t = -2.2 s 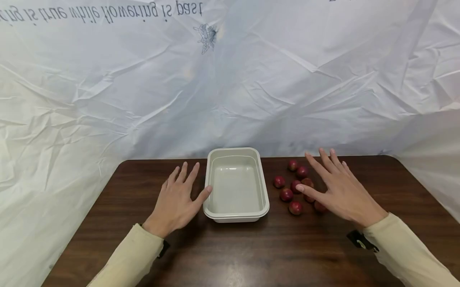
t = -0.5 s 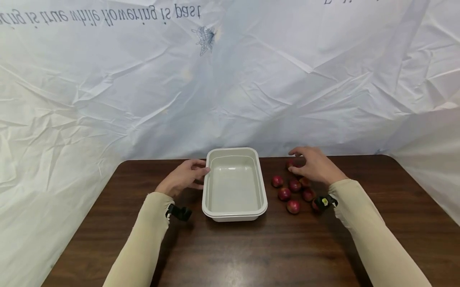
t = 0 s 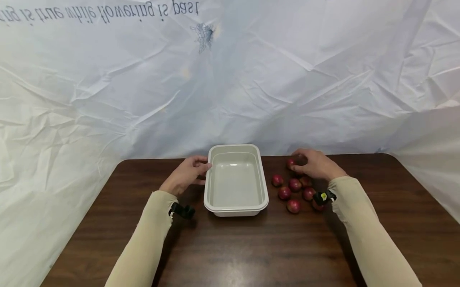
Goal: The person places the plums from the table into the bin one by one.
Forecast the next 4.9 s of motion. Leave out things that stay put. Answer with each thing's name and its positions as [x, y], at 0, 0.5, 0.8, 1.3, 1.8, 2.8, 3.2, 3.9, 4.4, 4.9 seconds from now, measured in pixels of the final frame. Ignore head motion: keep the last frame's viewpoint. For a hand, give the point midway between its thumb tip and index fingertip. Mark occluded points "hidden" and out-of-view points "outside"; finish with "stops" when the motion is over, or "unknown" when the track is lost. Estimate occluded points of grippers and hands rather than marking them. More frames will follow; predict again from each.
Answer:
red plum: [291, 163] [292, 164] [292, 165] [292, 165] [293, 161] [295, 157] [291, 156] [278, 162] [270, 166] [266, 170]
right hand: [294, 162] [292, 165] [293, 166] [293, 167] [292, 163] [294, 157] [289, 157] [276, 162] [268, 167] [262, 170]

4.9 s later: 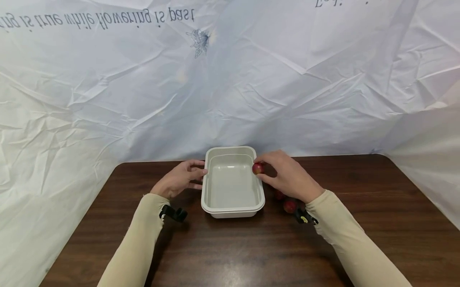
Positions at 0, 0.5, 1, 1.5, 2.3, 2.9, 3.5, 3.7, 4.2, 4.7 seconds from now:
red plum: [258, 168] [253, 174] [251, 179] [228, 190] stops
right hand: [257, 171] [252, 176] [250, 181] [253, 178] [270, 164] [274, 171] [271, 183] [272, 185] [273, 184] [272, 181]

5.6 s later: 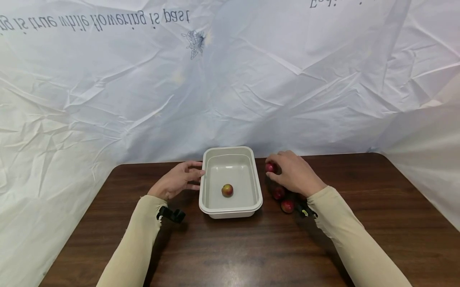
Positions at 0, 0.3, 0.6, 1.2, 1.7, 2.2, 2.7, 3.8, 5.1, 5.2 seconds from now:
red plum: [271, 167] [271, 165] [269, 164] [265, 163] [258, 168] [252, 173] [248, 177] [242, 180] stops
right hand: [269, 170] [269, 168] [267, 166] [262, 166] [255, 169] [249, 175] [245, 178] [249, 184] [290, 163] [291, 163]

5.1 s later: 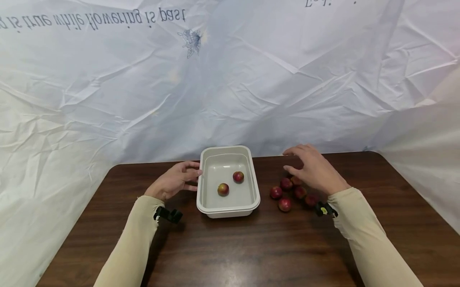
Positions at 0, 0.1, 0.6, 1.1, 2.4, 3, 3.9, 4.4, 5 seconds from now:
red plum: [293, 171] [293, 171] [293, 171] [293, 172] [292, 167] [290, 162] [282, 160] [275, 162] [267, 166]
right hand: [286, 162] [288, 162] [292, 163] [292, 167] [290, 168] [289, 163] [280, 161] [274, 164] [265, 167]

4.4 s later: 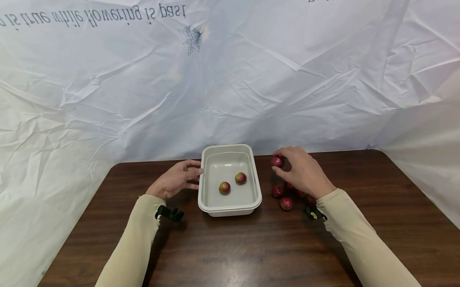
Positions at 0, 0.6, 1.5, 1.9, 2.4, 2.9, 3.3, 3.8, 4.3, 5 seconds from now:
red plum: [277, 161] [269, 166] [258, 172] [254, 175] [249, 179] [246, 185] stops
right hand: [276, 163] [267, 166] [256, 173] [252, 176] [247, 181] [251, 177] [265, 167] [278, 162] [288, 161] [297, 164]

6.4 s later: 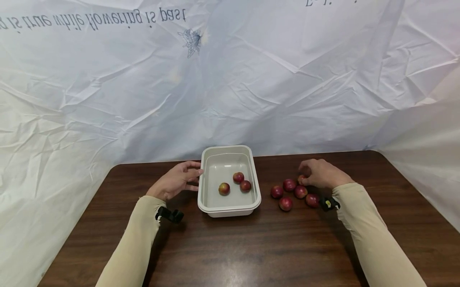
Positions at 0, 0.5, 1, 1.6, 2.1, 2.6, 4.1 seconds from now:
red plum: [303, 179] [302, 178] [301, 175] [297, 169] [293, 166] [288, 167] [268, 168]
right hand: [301, 178] [301, 181] [300, 177] [295, 173] [292, 169] [286, 168] [265, 170]

